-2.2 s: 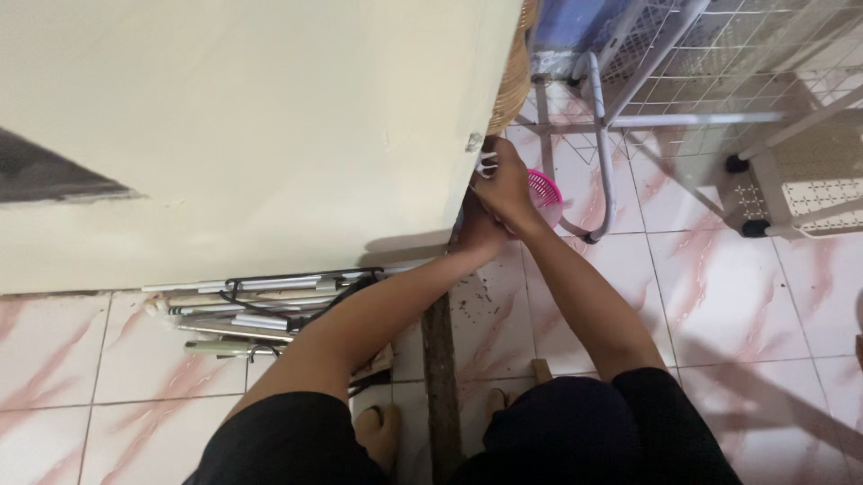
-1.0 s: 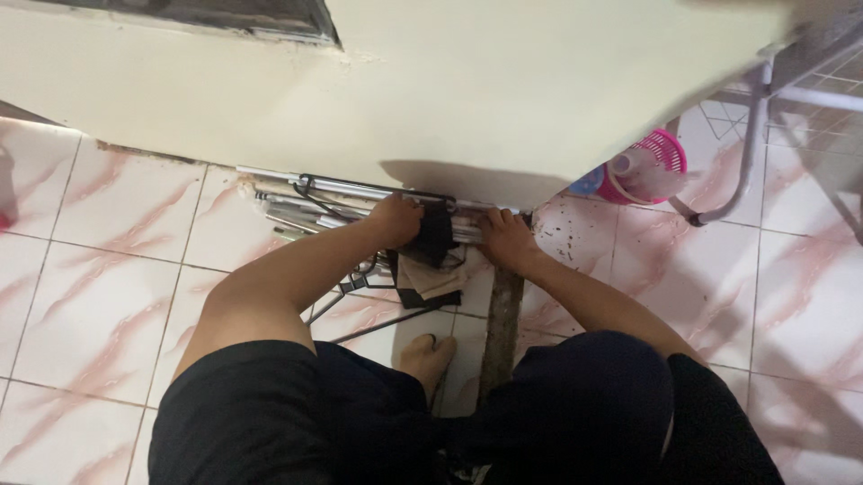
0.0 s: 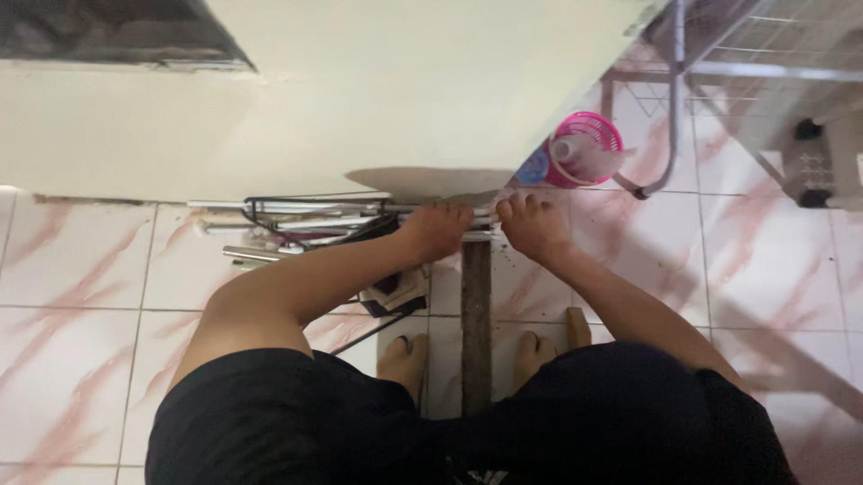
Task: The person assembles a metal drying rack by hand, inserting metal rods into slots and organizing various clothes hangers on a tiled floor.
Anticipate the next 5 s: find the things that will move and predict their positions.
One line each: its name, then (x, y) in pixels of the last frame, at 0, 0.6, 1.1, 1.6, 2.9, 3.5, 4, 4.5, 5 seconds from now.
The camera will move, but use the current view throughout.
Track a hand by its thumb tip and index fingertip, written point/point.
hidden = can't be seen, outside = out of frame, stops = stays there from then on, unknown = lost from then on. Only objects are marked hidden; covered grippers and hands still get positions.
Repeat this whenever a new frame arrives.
black face mask: (384, 229) (384, 229) (384, 229) (384, 229) (384, 229) (384, 229) (384, 229) (392, 252) (403, 247)
bundle of white metal rods: (405, 216) (545, 203) (776, 131) (818, 56) (795, 85) outside (586, 12) hidden hidden
bundle of white metal rods: hidden hidden hidden hidden hidden hidden hidden (464, 227) (437, 239)
left hand: (451, 232)/(456, 217) (527, 216)/(525, 202) (633, 172)/(651, 126) (603, 152)/(580, 95) (591, 171)/(591, 172) (588, 128)/(559, 78) (576, 146)/(557, 92) (433, 253)/(436, 243) (383, 256)/(379, 246)
right hand: (510, 218)/(513, 210) (657, 167)/(744, 136) (766, 125)/(762, 123) outside/(859, 48) (713, 83)/(719, 73) outside (555, 85)/(570, 57) (496, 217)/(495, 211) (474, 237)/(468, 222)

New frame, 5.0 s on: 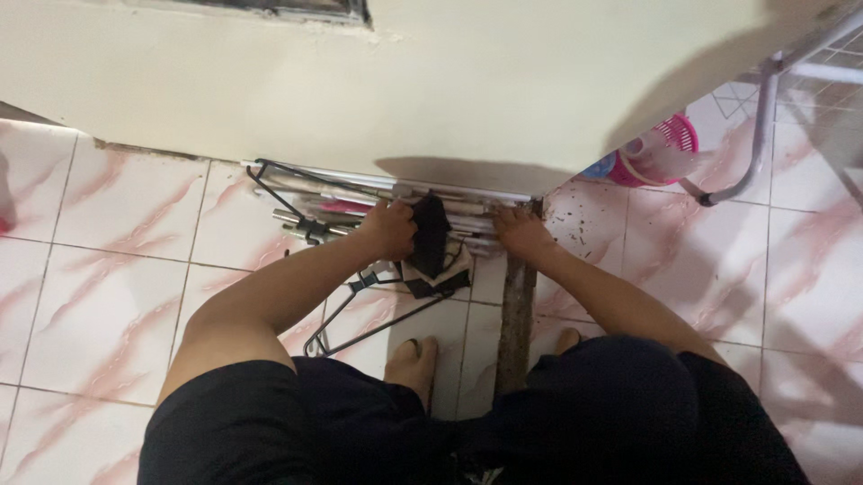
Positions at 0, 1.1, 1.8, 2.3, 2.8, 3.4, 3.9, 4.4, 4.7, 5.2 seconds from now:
bundle of white metal rods: (465, 232) (524, 220) (576, 207) (819, 75) outside outside outside hidden hidden hidden
left hand: (408, 245)/(405, 234) (508, 231)/(508, 193) (624, 243)/(632, 226) (647, 176)/(635, 129) (645, 127)/(621, 86) (645, 114)/(627, 73) (635, 115)/(627, 71) (619, 119)/(609, 81) (637, 103)/(634, 62) (624, 99)/(619, 85)
right hand: (504, 235)/(499, 218) (589, 214)/(587, 204) (604, 231)/(610, 217) (749, 57)/(737, 63) outside (633, 40)/(661, 10) (659, 40)/(673, 23) (641, 56)/(671, 19) (643, 52)/(653, 28) outside

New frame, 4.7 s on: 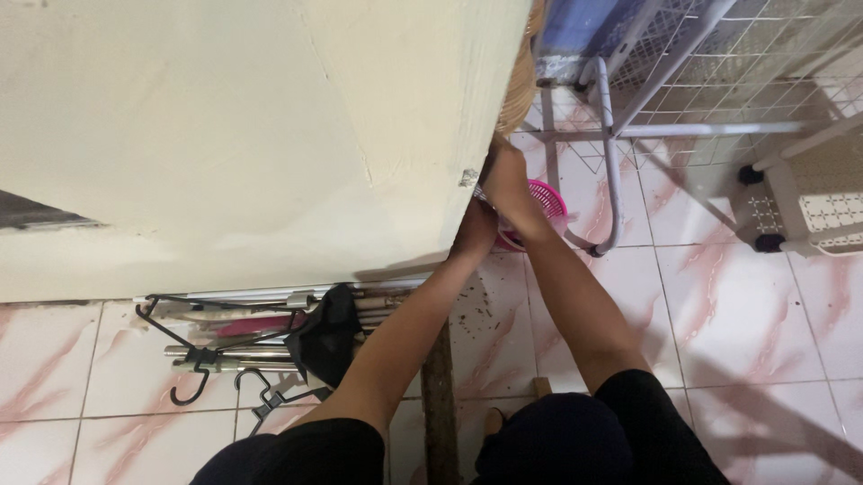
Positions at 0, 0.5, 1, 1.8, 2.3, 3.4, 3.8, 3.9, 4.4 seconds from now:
long white metal rod: hidden hidden hidden hidden (389, 318) (390, 305) (434, 298) (446, 306) (626, 247)
long white metal rod: hidden hidden hidden hidden hidden (389, 298) (435, 291) (446, 299) (620, 238)
left hand: (486, 194)/(473, 162) (480, 189)/(474, 178) (477, 190)/(466, 170) (409, 323)/(427, 310) (352, 352)/(351, 328) (375, 319)/(376, 299) (414, 309)/(412, 297) (427, 312)/(427, 301) (506, 303)/(500, 277)
right hand: (475, 156)/(477, 136) (476, 118)/(479, 98) (482, 150)/(515, 102) (469, 272)/(467, 265) (422, 336)/(413, 302) (479, 290)/(474, 285) (501, 290)/(512, 278) (479, 308)/(479, 296) (564, 263)/(566, 257)

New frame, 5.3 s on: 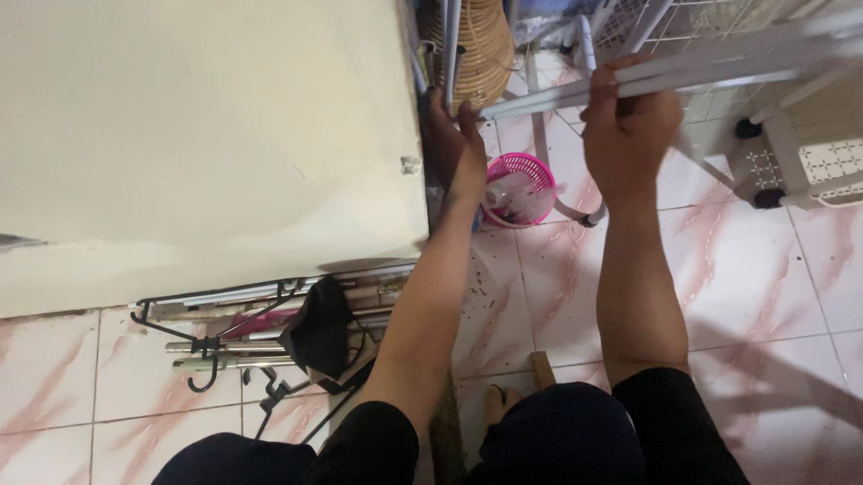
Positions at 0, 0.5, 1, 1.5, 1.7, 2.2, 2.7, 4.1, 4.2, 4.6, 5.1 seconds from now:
bundle of white metal rods: (448, 61) (450, 52) (449, 91) (436, 111) (436, 111) (436, 111) (436, 111) hidden hidden hidden hidden
long white metal rod: (647, 81) (625, 53) (640, 66) (584, 102) (577, 120) (660, 165) (758, 151) hidden hidden hidden hidden
long white metal rod: (645, 70) (620, 45) (634, 55) (560, 92) (514, 105) (571, 141) (550, 143) (537, 206) (558, 205) (690, 149) (521, 79)
left hand: (464, 107)/(441, 91) (449, 86)/(447, 89) (451, 181)/(433, 144) (502, 213)/(505, 204) (491, 227)/(494, 230) (480, 250)/(483, 254) (473, 253)/(477, 247) (480, 253)/(484, 223) (500, 253)/(506, 220) (484, 229)/(480, 205) (479, 209)/(432, 156)
right hand: (604, 72)/(611, 71) (599, 50)/(603, 53) (629, 52)/(630, 55) (544, 125)/(560, 113) (539, 145)/(570, 117) (633, 175)/(643, 167) (744, 154)/(756, 147) (554, 209)/(545, 203) (578, 200)/(578, 200) (692, 127)/(707, 126) (487, 93)/(498, 91)

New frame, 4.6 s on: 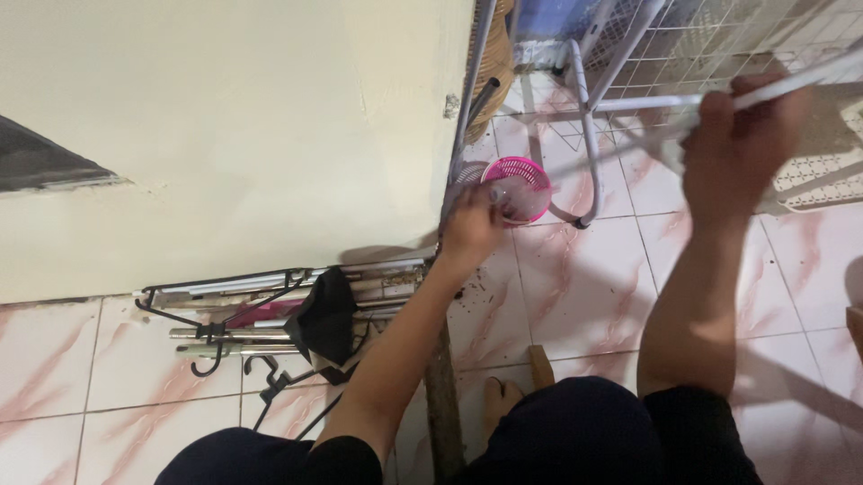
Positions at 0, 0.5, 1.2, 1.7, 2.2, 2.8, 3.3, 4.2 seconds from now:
long white metal rod: (694, 121) (539, 66) hidden hidden hidden hidden hidden hidden
left hand: (499, 206)/(495, 184) (493, 189)/(451, 138) (488, 157)/(468, 130) (503, 132)/(480, 104) (491, 227)/(480, 182) (316, 321)/(320, 282) (291, 297)/(299, 275) (298, 287)/(309, 266)
right hand: (697, 101)/(710, 100) (509, 76)/(519, 75) (458, 125)/(467, 94) (463, 96)/(467, 75) (462, 108)/(478, 87) (387, 287)/(380, 271) (386, 276)/(375, 254) (398, 278)/(385, 262)

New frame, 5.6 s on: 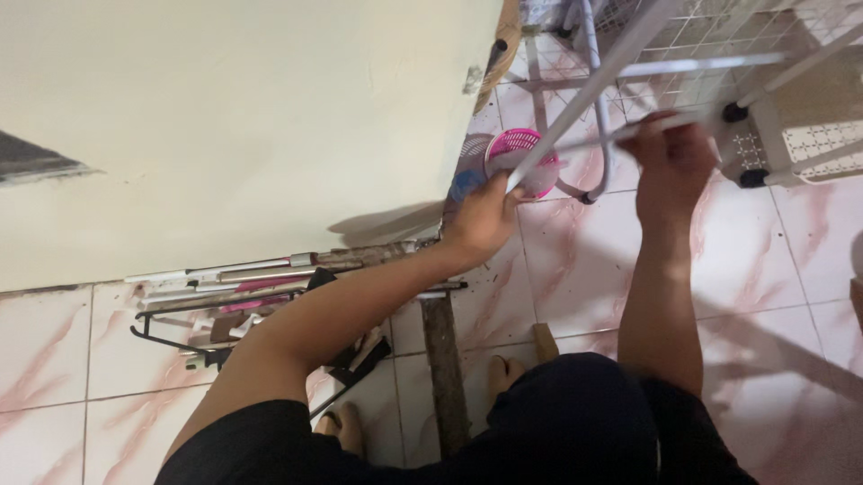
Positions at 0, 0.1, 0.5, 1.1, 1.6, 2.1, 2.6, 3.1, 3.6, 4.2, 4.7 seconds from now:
white metal rod: (634, 132) (616, 96) (575, 58) (569, 44) (542, 51) hidden hidden hidden hidden hidden hidden
pair of white metal rods: (591, 92) (616, 92) (608, 76) (573, 60) (602, 58) (539, 46) (570, 70) (644, 41) (553, 19) hidden hidden
left hand: (519, 194)/(511, 187) (524, 192)/(517, 179) (530, 179)/(526, 166) (527, 157)/(527, 143) (534, 156)/(534, 146) (509, 134)/(506, 125) (561, 123)/(565, 124) (499, 156)/(475, 123) (492, 151)/(470, 111) (495, 158)/(459, 108) (493, 169)/(483, 142)
right hand: (629, 130)/(631, 124) (635, 95)/(640, 90) (600, 46)/(602, 46) (584, 37)/(590, 31) (547, 40)/(557, 42) (494, 89)/(494, 79) (561, 91)/(566, 87) (645, 33)/(650, 30) (546, 16)/(561, 13) (474, 48)/(467, 29) (503, 89)/(515, 72)

